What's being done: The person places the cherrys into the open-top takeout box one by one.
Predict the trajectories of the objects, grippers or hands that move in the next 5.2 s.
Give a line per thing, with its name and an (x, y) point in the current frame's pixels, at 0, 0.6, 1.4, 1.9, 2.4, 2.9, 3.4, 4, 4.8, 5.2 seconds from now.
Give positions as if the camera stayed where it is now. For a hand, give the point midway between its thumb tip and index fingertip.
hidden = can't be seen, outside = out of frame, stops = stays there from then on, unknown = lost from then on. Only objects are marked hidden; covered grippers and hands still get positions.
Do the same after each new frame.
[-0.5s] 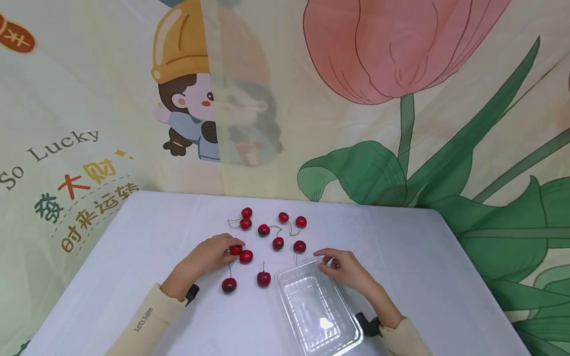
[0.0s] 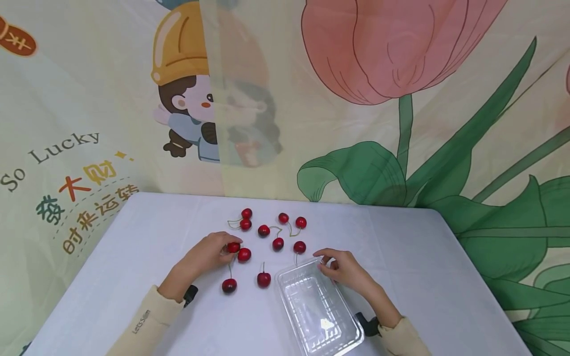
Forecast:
pair of red cherries joined by stems: (239, 251) (259, 244) (308, 287) (317, 302) stops
left hand: (234, 251) (253, 245) (305, 285) (314, 299) (314, 303) (315, 304) (312, 297) (263, 250) (232, 256) (235, 289)

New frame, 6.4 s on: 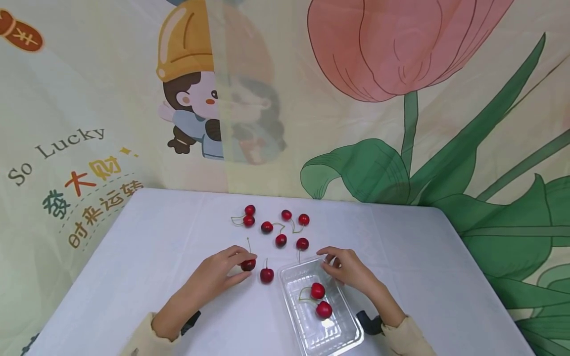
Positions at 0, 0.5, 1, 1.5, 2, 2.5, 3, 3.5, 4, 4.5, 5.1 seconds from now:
single dark red cherry: (248, 264) (277, 267) (302, 293) (309, 304) (310, 306) (311, 307) (310, 307) stops
left hand: (250, 269) (278, 274) (304, 301) (312, 310) (313, 311) (311, 314) (312, 314) (317, 300) (288, 255) (269, 269) (267, 278)

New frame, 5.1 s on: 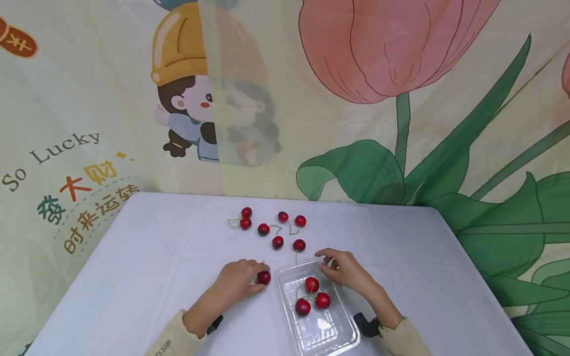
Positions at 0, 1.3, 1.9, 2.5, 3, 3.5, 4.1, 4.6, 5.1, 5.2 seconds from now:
single dark red cherry: (264, 278) (263, 263) (285, 275) (312, 304) (320, 321) stops
left hand: (264, 280) (263, 266) (286, 278) (313, 307) (320, 324) (317, 329) (316, 328) (313, 311) (291, 268) (285, 259)

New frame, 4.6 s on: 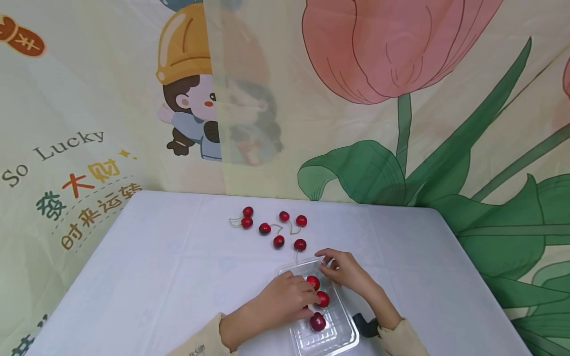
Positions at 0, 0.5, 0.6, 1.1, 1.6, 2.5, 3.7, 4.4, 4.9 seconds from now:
pair of red cherries joined by stems: (248, 218) (248, 218) (248, 218) (248, 218) (248, 218) (244, 217) (289, 241) (311, 288) (313, 295)
left hand: (314, 309) (292, 266) (286, 258) (257, 228) (251, 223) (244, 226) (288, 255) (313, 303) (315, 308)

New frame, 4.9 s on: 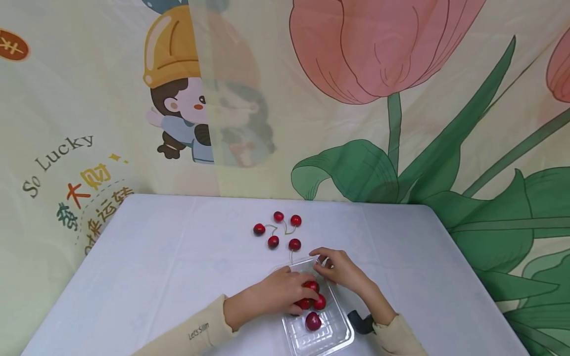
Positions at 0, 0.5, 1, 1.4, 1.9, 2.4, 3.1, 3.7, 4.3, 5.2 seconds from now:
pair of red cherries joined by stems: (266, 235) (266, 235) (266, 235) (266, 235) (266, 235) (266, 235) (265, 236) (263, 236) (262, 238) (276, 252)
left hand: (309, 309) (310, 309) (311, 302) (297, 268) (263, 231) (260, 230) (259, 233) (256, 231) (257, 233) (271, 248)

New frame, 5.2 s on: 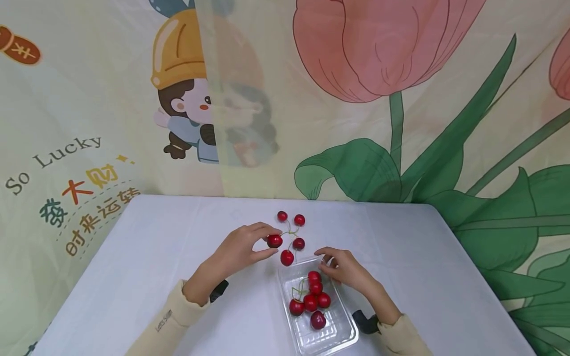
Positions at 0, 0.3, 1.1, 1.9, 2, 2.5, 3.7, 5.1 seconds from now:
pair of red cherries joined by stems: (281, 249) (291, 261) (309, 307) (306, 327) stops
left hand: (276, 245) (288, 257) (306, 303) (306, 320) (306, 321) (307, 321) (287, 248) (297, 245)

